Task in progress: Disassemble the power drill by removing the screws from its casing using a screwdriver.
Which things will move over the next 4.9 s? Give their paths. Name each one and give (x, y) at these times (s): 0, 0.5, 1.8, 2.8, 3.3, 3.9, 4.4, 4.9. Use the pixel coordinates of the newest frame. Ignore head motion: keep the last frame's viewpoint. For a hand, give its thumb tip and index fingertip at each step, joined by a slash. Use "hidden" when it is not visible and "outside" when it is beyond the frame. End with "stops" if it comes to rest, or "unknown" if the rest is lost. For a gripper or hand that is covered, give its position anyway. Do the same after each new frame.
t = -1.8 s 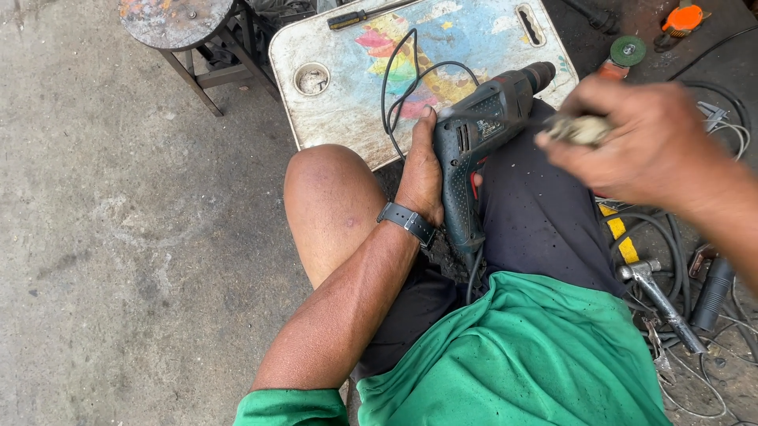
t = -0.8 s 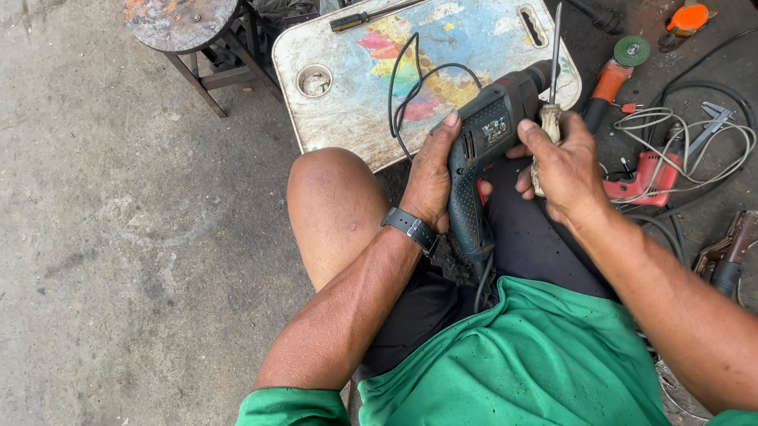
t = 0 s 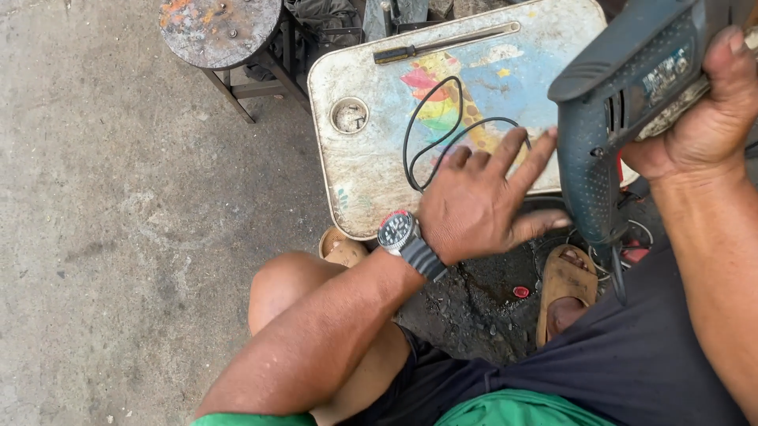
dark blue-gray corded power drill: (634, 95) (536, 100) (509, 138) (374, 114) (367, 115) (382, 114) (385, 112) (401, 116)
screwdriver with worn cream handle: (717, 73) (588, 82) (577, 53) (686, 3) (632, 54) (579, 104) (567, 106) (530, 126)
left hand: (567, 221)/(552, 127) (541, 271)/(547, 233) (482, 142)/(512, 157) (373, 153)/(395, 120) (372, 157)/(391, 122) (389, 160)/(404, 132) (394, 156)/(409, 132) (411, 158)/(410, 129)
right hand: (732, 41)/outside (579, 53)/(541, 42) (536, 79)/(519, 67) (717, 10)/(699, 19) unknown

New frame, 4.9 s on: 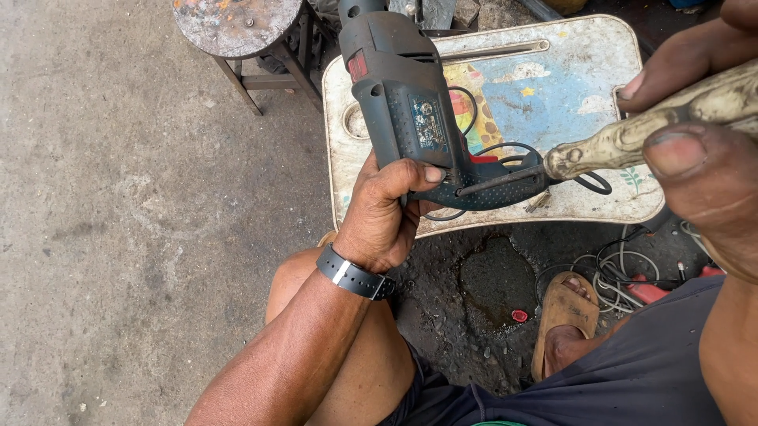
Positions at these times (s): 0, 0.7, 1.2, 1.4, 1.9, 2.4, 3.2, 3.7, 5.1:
dark blue-gray corded power drill: (426, 130) (422, 123) (419, 122) (419, 124) (413, 121) (411, 114) (392, 116) (270, 134) (365, 141)
screwdriver with worn cream handle: (574, 159) (584, 149) (578, 145) (575, 139) (592, 99) (552, 126) (478, 178) (647, 131) hidden
left hand: (433, 176)/(433, 144) (429, 170)/(433, 141) (426, 164)/(437, 143) (426, 165)/(435, 143) (420, 159)/(433, 142) (426, 150)/(441, 137) (416, 152)/(404, 140) (270, 170)/(285, 127) (359, 205)/(376, 134)
right hand: (656, 143)/(714, 7) (664, 160)/(691, 15) (657, 134)/(632, 66) (630, 106)/(655, 51) (733, 132)/(731, 104) (459, 171)/(465, 157) (455, 166)/(455, 168) (612, 29)/(621, 27) unknown

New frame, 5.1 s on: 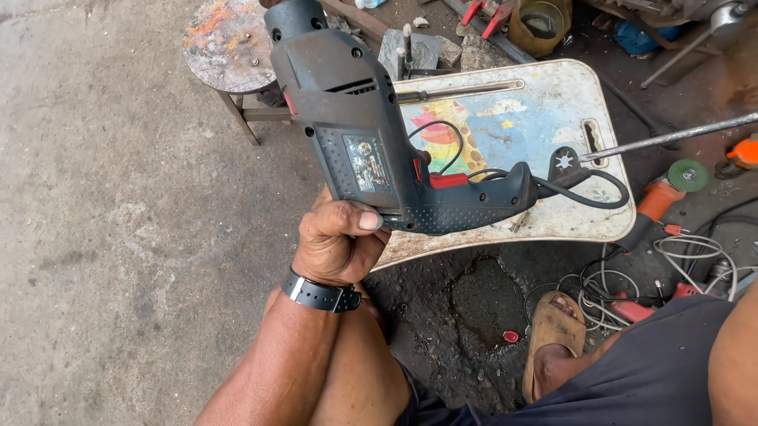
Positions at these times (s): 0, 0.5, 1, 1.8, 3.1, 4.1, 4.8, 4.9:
dark blue-gray corded power drill: (373, 163) (402, 161) (447, 198) (433, 187) (411, 198) (409, 191) stops
screwdriver with worn cream handle: hidden hidden hidden hidden (507, 217) (482, 242) (470, 249) (464, 254)
left hand: (367, 221)/(383, 157) (388, 210)/(408, 158) (448, 210)/(450, 217) (435, 200)/(438, 201) (374, 223)/(424, 219) (378, 206)/(418, 218) stops

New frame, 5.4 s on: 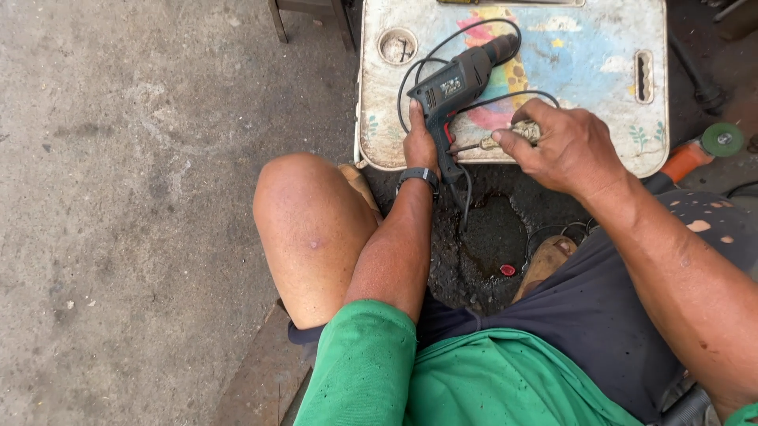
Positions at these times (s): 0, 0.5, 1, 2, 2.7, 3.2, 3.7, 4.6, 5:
screwdriver with worn cream handle: (495, 142) (494, 140) (486, 138) (488, 137) (480, 138) stops
right hand: (504, 139)/(517, 115) (503, 141)/(514, 119) (500, 144)/(501, 118) (490, 122)/(496, 120) (484, 135)/(491, 130) (495, 148)/(489, 139) (494, 140)/(494, 128) (497, 135)/(464, 114) (487, 131)/(490, 123)

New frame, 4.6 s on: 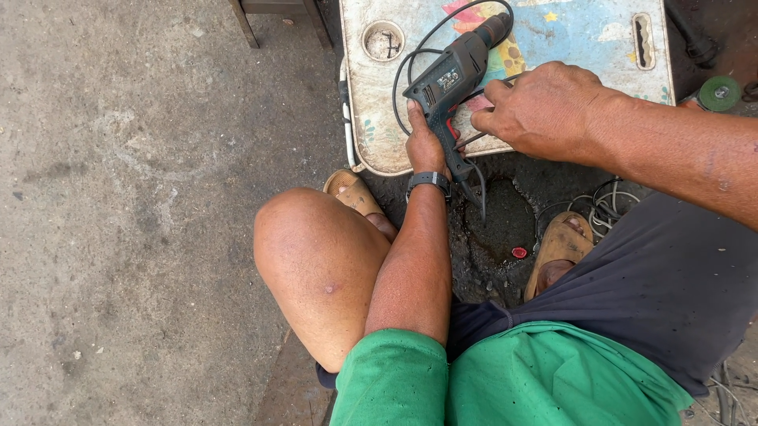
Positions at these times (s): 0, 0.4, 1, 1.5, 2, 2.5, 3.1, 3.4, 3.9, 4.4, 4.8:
dark blue-gray corded power drill: (443, 85) (443, 84) (443, 87) (444, 86) (444, 84) (456, 72) (478, 71) (483, 67) (489, 67) (495, 62) (496, 63)
screwdriver with worn cream handle: (483, 134) (487, 132) (485, 136) (489, 141) (512, 109) (482, 119) (491, 122) (495, 121) (501, 123) (510, 124) (510, 126)
left hand: (409, 104)/(452, 124) (408, 104)/(452, 124) (409, 104)/(452, 124) (409, 103)/(450, 124) (410, 103)/(451, 122) (430, 83)/(452, 103) (454, 85)/(460, 101) (463, 82)/(461, 98) (469, 81)/(470, 102) stops
right hand: (510, 131)/(470, 113) (499, 129)/(500, 119) (510, 131)/(479, 111) (504, 130)/(488, 113) (517, 129)/(524, 95) (468, 128)/(483, 123) (486, 124)/(494, 118) (488, 140)/(498, 128) (495, 142)/(494, 137) (497, 137)/(498, 147) (499, 136)/(498, 144)

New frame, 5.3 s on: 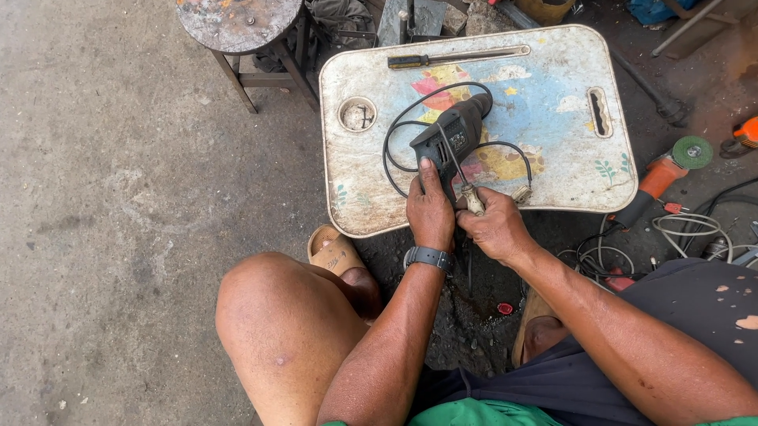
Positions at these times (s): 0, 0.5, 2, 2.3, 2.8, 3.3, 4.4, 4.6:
dark blue-gray corded power drill: (447, 143) (426, 148) (415, 152) stops
screwdriver with worn cream handle: (469, 192) (461, 119) (497, 236) (490, 236) (479, 225) (478, 220) (476, 219) (460, 220)
left hand: (420, 159)/(433, 172) (401, 164)/(431, 177) (385, 181)/(428, 187) stops
right hand: (460, 207)/(459, 201) (450, 140)/(456, 139) (508, 257)/(511, 226) (501, 256)/(504, 221) (486, 224)/(491, 211) (498, 238)/(476, 209) (497, 237)/(477, 210) (485, 227)/(466, 206)

